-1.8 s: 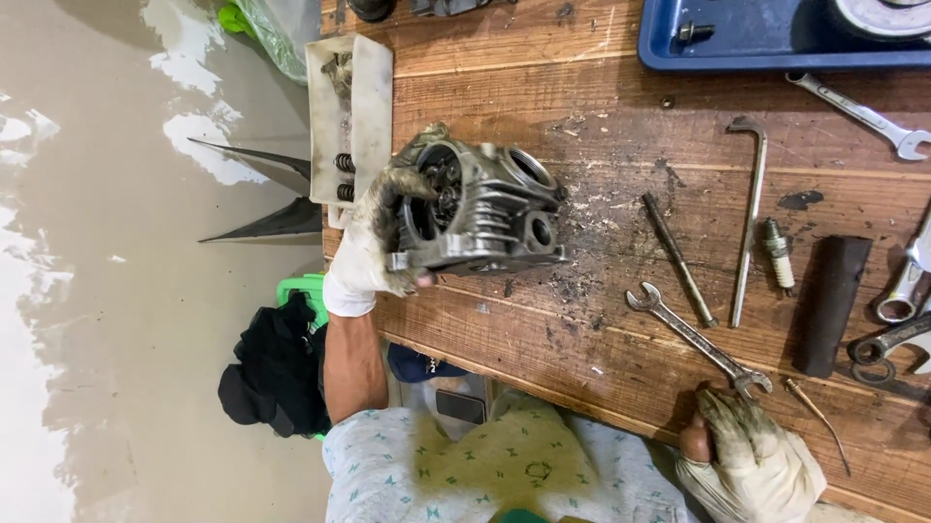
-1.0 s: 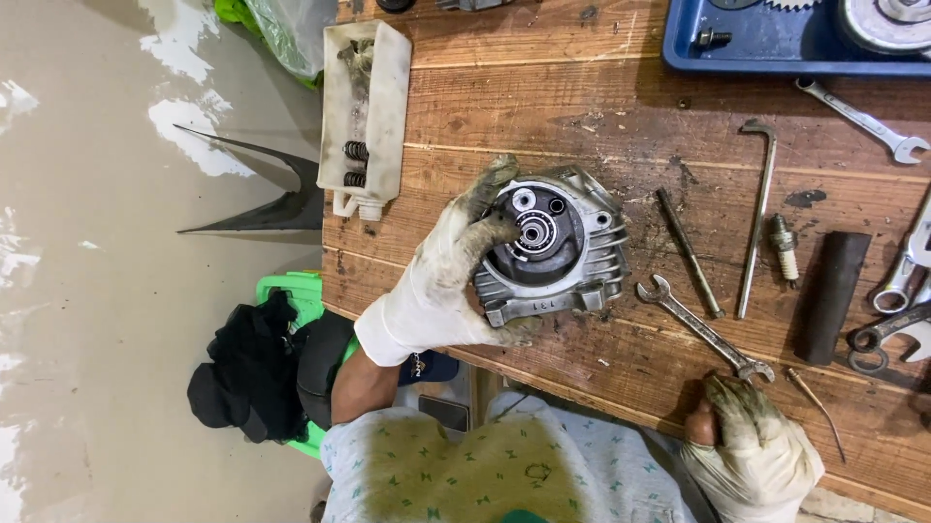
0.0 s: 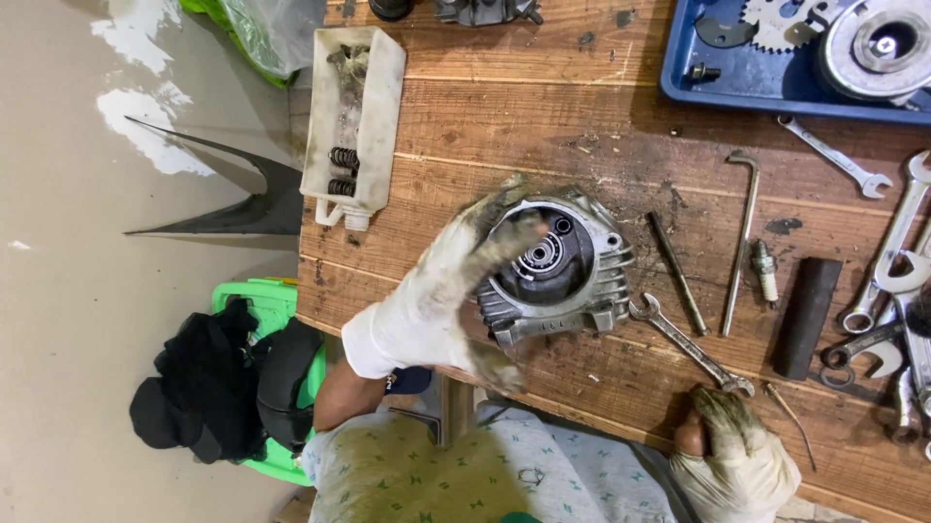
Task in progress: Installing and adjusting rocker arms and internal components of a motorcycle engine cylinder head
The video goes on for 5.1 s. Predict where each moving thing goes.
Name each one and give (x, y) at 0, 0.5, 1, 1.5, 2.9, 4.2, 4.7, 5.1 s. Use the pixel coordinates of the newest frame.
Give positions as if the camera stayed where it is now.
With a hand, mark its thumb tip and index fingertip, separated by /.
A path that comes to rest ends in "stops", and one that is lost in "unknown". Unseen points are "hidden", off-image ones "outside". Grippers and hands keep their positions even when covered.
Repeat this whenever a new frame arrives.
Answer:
grey metal finned cylinder head: (553, 267) (554, 271) (544, 258) (540, 259) (534, 263) (530, 259) stops
left hand: (523, 377)/(535, 228) (519, 190)/(548, 183) (512, 189)/(579, 171) (505, 193)/(567, 173) (518, 197)/(567, 174) (515, 194)/(566, 168) (464, 254)/(566, 181) (464, 236)/(559, 178)
right hand: (700, 411)/(707, 390) (702, 417)/(707, 395) (743, 425)/(743, 405) (588, 286)/(608, 209) (551, 258)/(527, 176) (541, 207)/(550, 192) (529, 197)/(543, 178) (523, 181)/(541, 188)

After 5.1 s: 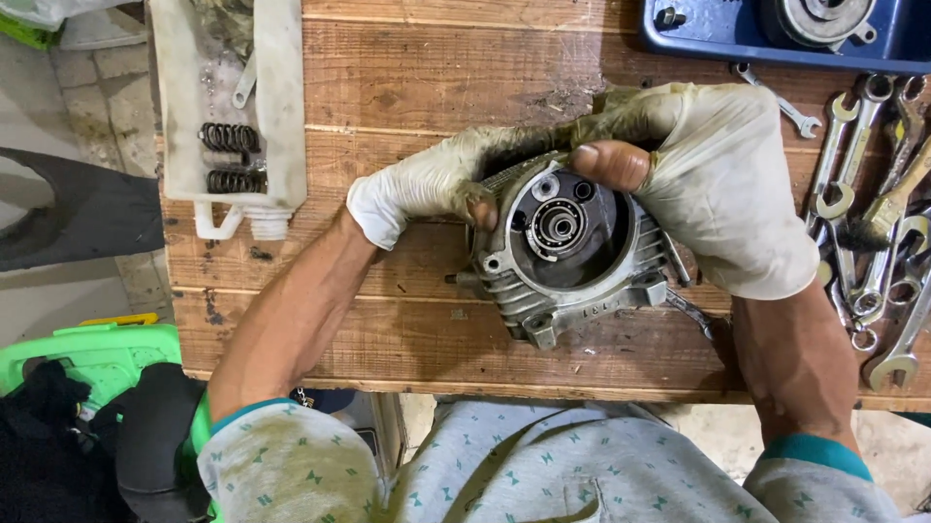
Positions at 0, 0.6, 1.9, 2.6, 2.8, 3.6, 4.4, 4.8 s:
grey metal finned cylinder head: (567, 247) (566, 214) (569, 184) (570, 177) (581, 176) (610, 189) (618, 193) (620, 197)
left hand: (490, 229)/(572, 144) (486, 172)/(575, 118) (494, 133)/(570, 114) (493, 110)/(569, 105) (507, 105)/(580, 107) (543, 121)/(596, 102) (550, 131)/(599, 113) (555, 139)/(595, 108)
right hand: (572, 149)/(585, 156) (568, 110)/(568, 112) (569, 78)/(637, 126) (576, 74)/(665, 115) (582, 71)/(657, 112) (602, 74)/(600, 87) (604, 81)/(604, 90) (604, 85)/(606, 101)

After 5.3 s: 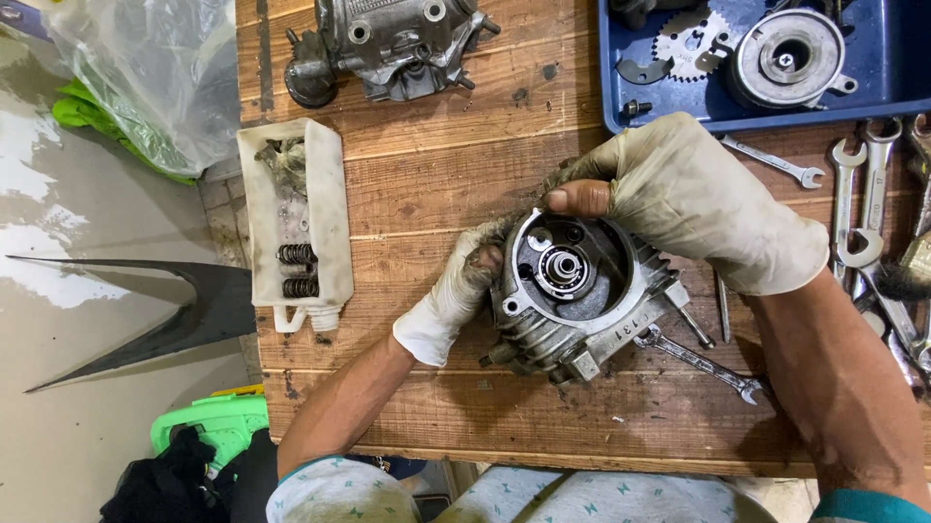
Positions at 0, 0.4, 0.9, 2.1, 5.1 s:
grey metal finned cylinder head: (579, 288) (577, 291) (575, 292) (563, 301) (558, 322)
left hand: (495, 255)/(558, 210) (492, 256)/(555, 218) (490, 257)/(552, 216) (485, 263)/(555, 214) (479, 299)/(548, 230)
right hand: (546, 206)/(556, 216) (544, 209)/(556, 218) (545, 209)/(557, 219) (538, 225)/(551, 233) (635, 396)/(641, 438)

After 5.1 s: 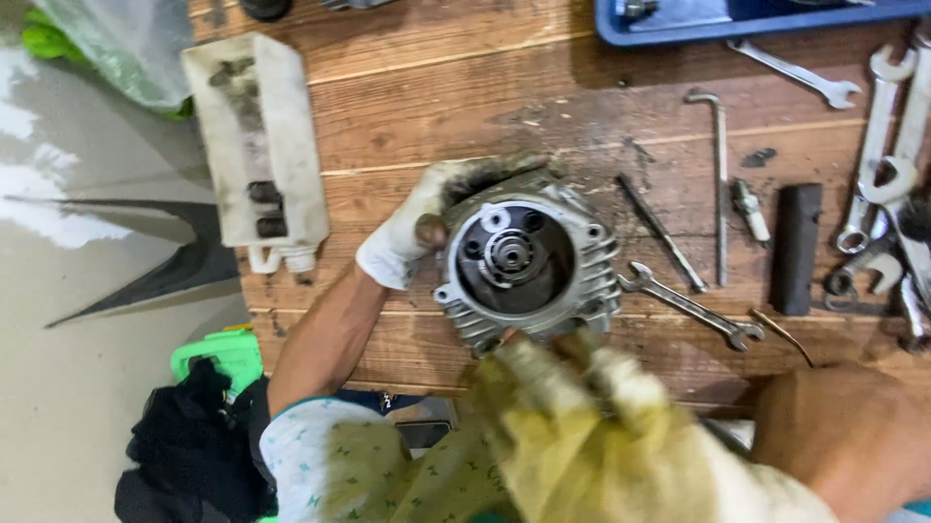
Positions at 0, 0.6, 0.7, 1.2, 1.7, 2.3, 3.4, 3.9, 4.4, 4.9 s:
grey metal finned cylinder head: (527, 264) (513, 274) (514, 274) (511, 271) (512, 271) (515, 265) (522, 276) (528, 291) stops
left hand: (435, 240)/(522, 161) (432, 238)/(513, 167) (433, 239)/(515, 170) (433, 240)/(522, 161) (432, 238)/(523, 160) (437, 240)/(524, 155) (444, 274)/(530, 179) (449, 298)/(540, 195) (449, 308)/(544, 201) (450, 307)/(540, 199)
right hand: (593, 345)/(592, 390) (527, 231)/(515, 170) (525, 230)/(510, 182) (514, 236)/(488, 186) (530, 232)/(504, 185) (529, 223)/(527, 218) (548, 262)/(560, 229) (557, 278)/(557, 248) (555, 294)/(575, 275) (562, 286)/(551, 257)

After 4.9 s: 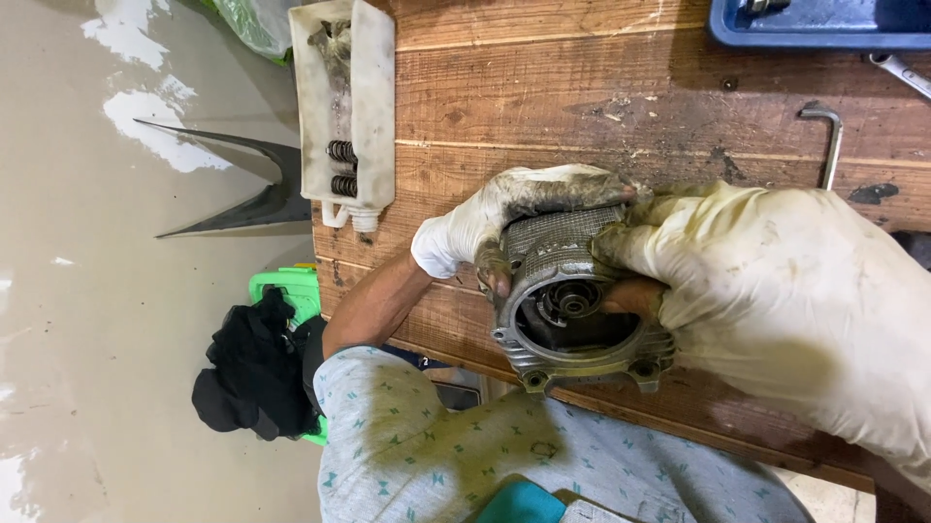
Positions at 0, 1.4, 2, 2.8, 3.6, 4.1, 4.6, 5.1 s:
left hand: (497, 296)/(612, 202) (513, 277)/(618, 184) (507, 279)/(625, 191) stops
right hand: (614, 297)/(610, 266) (644, 279)/(650, 253) (628, 286)/(645, 266) (641, 282)/(642, 248) (641, 280)/(633, 243) (641, 296)/(611, 238) (638, 295)/(635, 253) (635, 303)/(613, 245)

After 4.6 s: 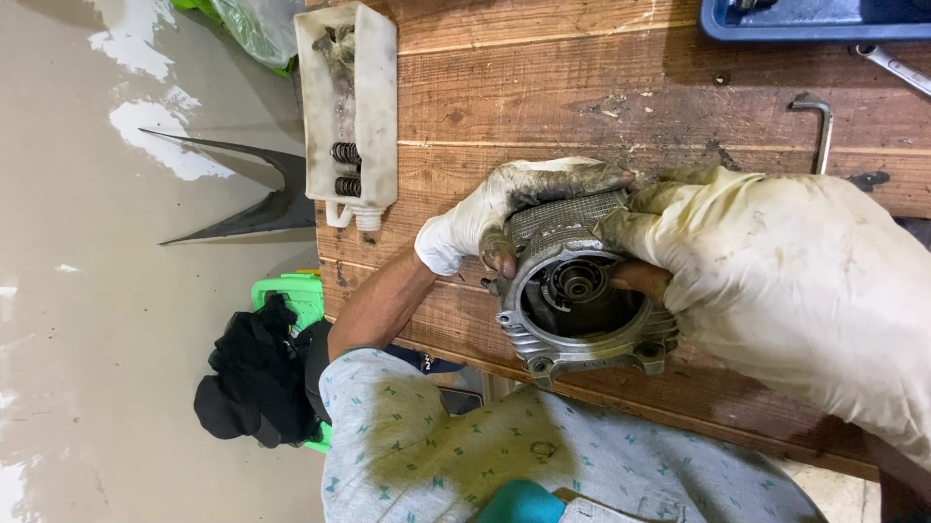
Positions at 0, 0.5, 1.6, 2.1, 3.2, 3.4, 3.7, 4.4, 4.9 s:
grey metal finned cylinder head: (585, 288) (586, 288) (593, 286) (595, 291) (610, 310) (614, 308) (615, 308) (619, 292) (635, 281)
left hand: (502, 268)/(618, 186) (503, 271)/(624, 184) (511, 268)/(614, 177) (520, 270)/(622, 179) (528, 302)/(621, 193) (531, 300)/(620, 188) (533, 303)/(620, 191) (536, 274)/(610, 169) (566, 252)/(621, 159)
right hand: (634, 284)/(631, 244) (631, 292)/(609, 237) (670, 277)/(641, 228) (727, 284)/(648, 248) (725, 302)/(681, 285) (715, 292)/(684, 271) (721, 297)/(686, 272) (716, 256)/(691, 237) (736, 234)/(720, 230)

